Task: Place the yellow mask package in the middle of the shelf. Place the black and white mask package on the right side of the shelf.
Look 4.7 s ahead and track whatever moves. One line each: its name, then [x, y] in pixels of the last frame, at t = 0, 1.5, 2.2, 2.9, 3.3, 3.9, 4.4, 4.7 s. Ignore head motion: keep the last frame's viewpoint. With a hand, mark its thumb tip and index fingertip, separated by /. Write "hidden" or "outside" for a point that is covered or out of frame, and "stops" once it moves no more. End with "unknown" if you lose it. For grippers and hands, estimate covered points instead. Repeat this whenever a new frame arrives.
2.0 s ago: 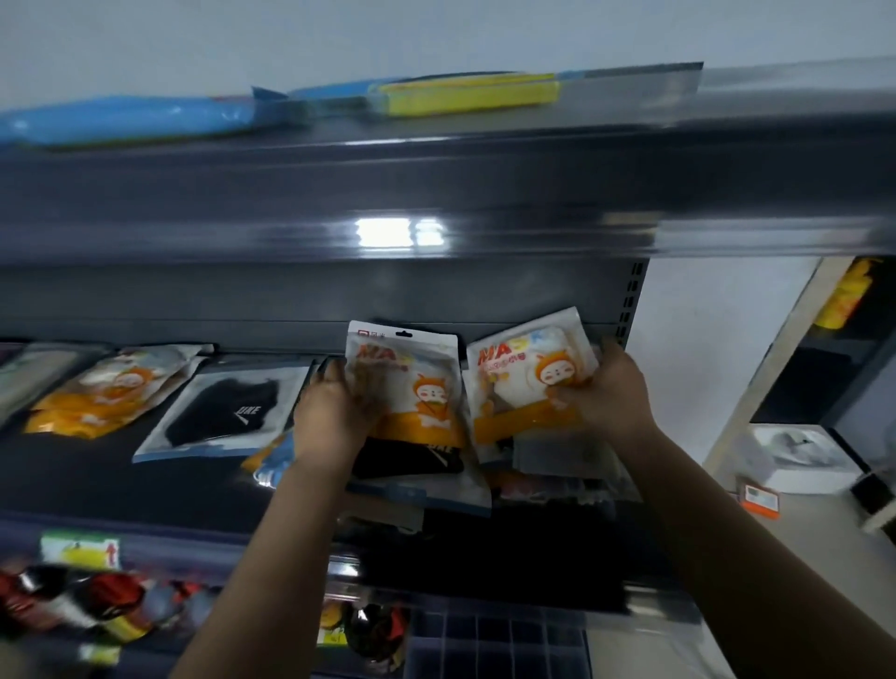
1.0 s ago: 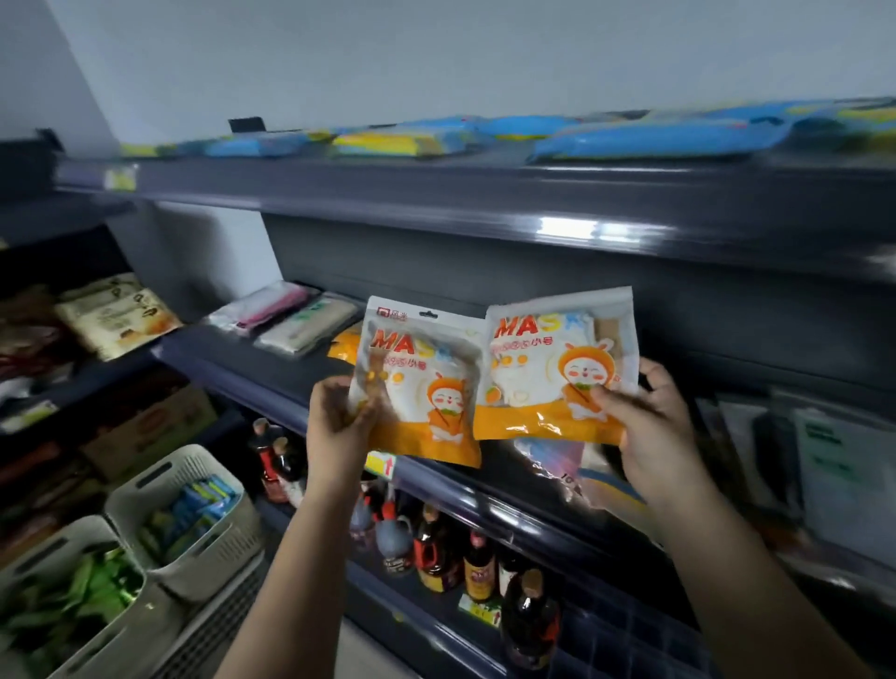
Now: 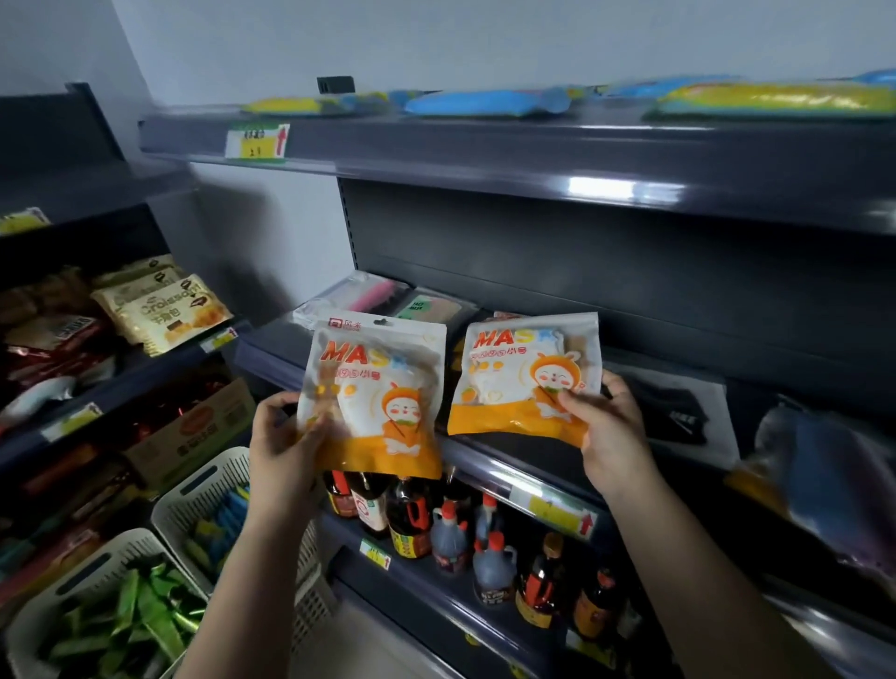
orange and white cartoon mask package: [375, 395] [508, 337] stops
left hand: [324, 413]/[308, 400] [467, 344]/[455, 334] [493, 343]/[499, 305] [714, 445]/[734, 389] outside outside outside/[891, 482] outside/[893, 467]
right hand: [554, 395]/[569, 366] [505, 353]/[533, 328] [535, 376]/[575, 343] [784, 520]/[866, 478] outside outside outside outside

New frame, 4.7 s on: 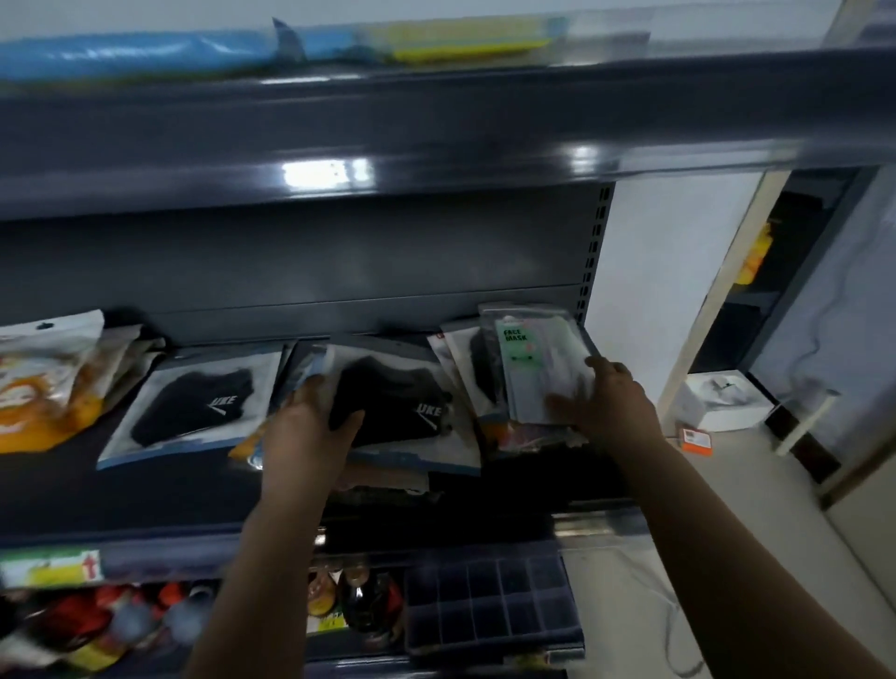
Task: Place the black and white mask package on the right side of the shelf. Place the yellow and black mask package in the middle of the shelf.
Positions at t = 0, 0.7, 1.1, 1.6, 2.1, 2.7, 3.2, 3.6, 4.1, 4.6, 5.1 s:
black mask in white package: [392, 403] [360, 433] [233, 535] [54, 546] [87, 437] [138, 420] [201, 406] stops
clear face mask pack with green label: [539, 364] [506, 372] [418, 397] [289, 410] [218, 392] [184, 350] outside outside outside outside outside
left hand: [357, 413]/[322, 383] [323, 475]/[279, 442] [157, 634]/[83, 609] outside outside [63, 408]/[63, 394] outside outside outside outside outside
right hand: [543, 402]/[584, 365] [552, 390]/[552, 346] [465, 424]/[473, 372] [312, 441]/[329, 389] [206, 425]/[239, 377] [171, 363]/[198, 329] outside outside outside outside outside/[43, 431]

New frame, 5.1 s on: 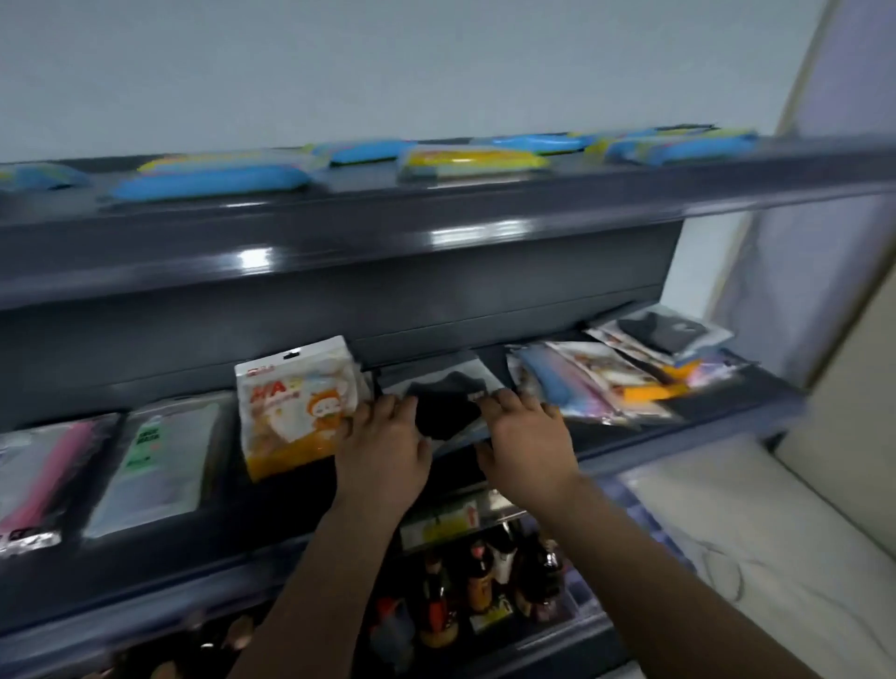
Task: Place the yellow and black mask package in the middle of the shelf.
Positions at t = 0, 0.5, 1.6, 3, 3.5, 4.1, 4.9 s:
orange and white cartoon mask package: [616, 374] [616, 374] [616, 374] [629, 424] [533, 504] [356, 524] [320, 471]
black mask in white package: [661, 333] [661, 333] [661, 333] [620, 335] [538, 383] [467, 395] [452, 390]
left hand: [429, 424]/[414, 383] [661, 424]/[635, 384] [624, 368]/[577, 359] [649, 465]/[647, 455] [534, 564]/[539, 548] [323, 579]/[322, 565] [287, 515]/[278, 499]
right hand: [478, 441]/[478, 395] [711, 435]/[707, 390] [689, 339]/[690, 321] [680, 333]/[662, 310] [597, 379]/[585, 344] [503, 392]/[510, 363] [437, 418]/[425, 392]

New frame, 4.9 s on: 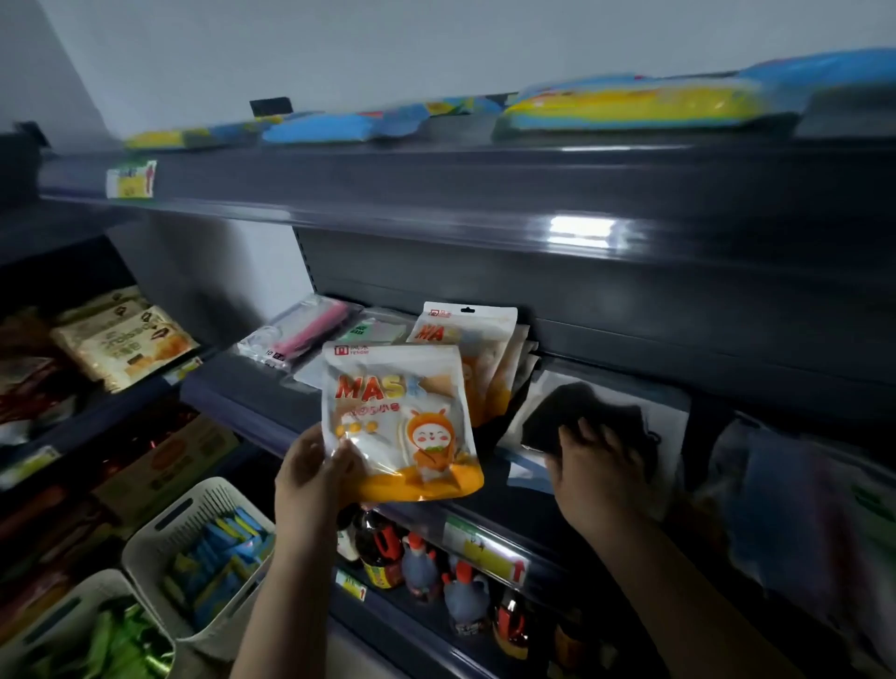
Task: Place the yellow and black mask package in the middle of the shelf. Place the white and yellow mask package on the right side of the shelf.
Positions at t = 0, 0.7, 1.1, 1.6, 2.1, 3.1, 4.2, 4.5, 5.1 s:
orange and white cartoon mask package: [400, 423] [436, 359] [435, 363] [417, 407] stops
clear face mask pack with green label, beige masks: outside outside outside outside outside outside outside outside [840, 599]
left hand: [346, 441]/[344, 424] [408, 380]/[407, 357] [410, 372]/[398, 325] [408, 413]/[396, 355] [416, 403]/[416, 345] outside/[873, 582] outside/[835, 473] outside/[822, 474] outside/[806, 608]
right hand: [546, 444]/[557, 409] [429, 389]/[467, 356] [423, 383]/[472, 347] [410, 422]/[438, 373] [452, 423]/[486, 372] outside outside outside outside

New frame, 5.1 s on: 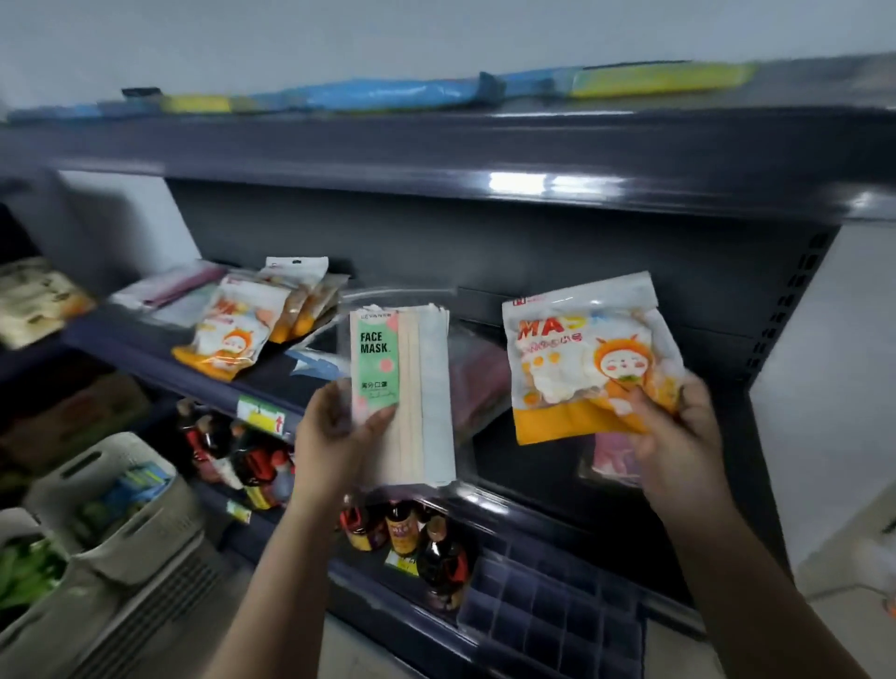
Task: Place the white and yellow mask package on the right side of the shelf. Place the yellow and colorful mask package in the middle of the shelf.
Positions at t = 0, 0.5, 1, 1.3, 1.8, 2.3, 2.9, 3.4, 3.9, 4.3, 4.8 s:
clear face mask pack with green label, beige masks: [400, 392] [212, 424] [80, 403] [81, 383] [137, 327] [168, 313] [200, 294] stops
orange and white cartoon mask package: [591, 360] [379, 374] [230, 360] [214, 334] [280, 297] [275, 281] [290, 280] stops
left hand: [391, 411]/[365, 390] [194, 444]/[166, 428] [40, 413]/[16, 388] [43, 394]/[21, 370] [109, 331]/[93, 313] [143, 311]/[135, 298] [180, 285]/[180, 274] [200, 278]/[212, 258] [275, 314]/[295, 276] [355, 383]/[376, 344] [433, 391]/[434, 356]
right hand: [628, 384]/[642, 362] [405, 398]/[414, 364] [227, 381]/[243, 350] [187, 342]/[231, 324] [268, 291]/[295, 284] [214, 295]/[230, 286] [223, 280]/[250, 260] [217, 283]/[249, 264] [292, 337]/[332, 319] [382, 424]/[427, 410] [449, 425]/[486, 420]

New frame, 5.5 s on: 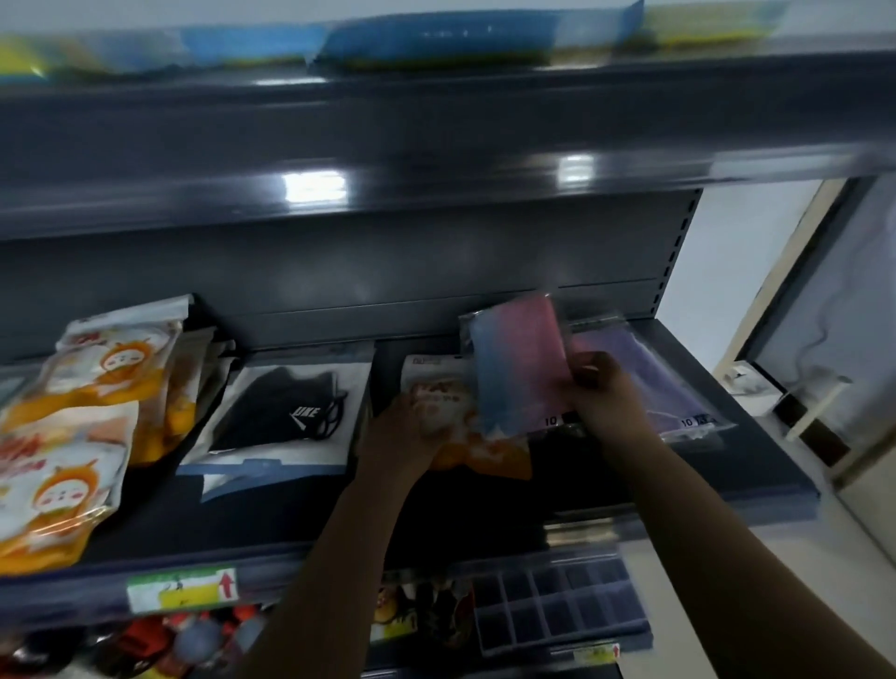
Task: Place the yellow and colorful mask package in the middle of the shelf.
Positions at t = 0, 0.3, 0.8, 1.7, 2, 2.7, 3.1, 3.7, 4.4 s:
pink and blue mask pack: [518, 364] [544, 348] [470, 375] outside outside outside outside outside outside
orange and white cartoon mask package: [459, 417] [472, 414] [361, 464] outside outside outside outside outside outside
left hand: [454, 420]/[418, 390] [455, 433]/[402, 393] [350, 504]/[275, 485] outside outside outside outside outside outside
right hand: [547, 393]/[551, 384] [576, 376]/[585, 357] [511, 397]/[515, 363] outside outside outside outside outside outside

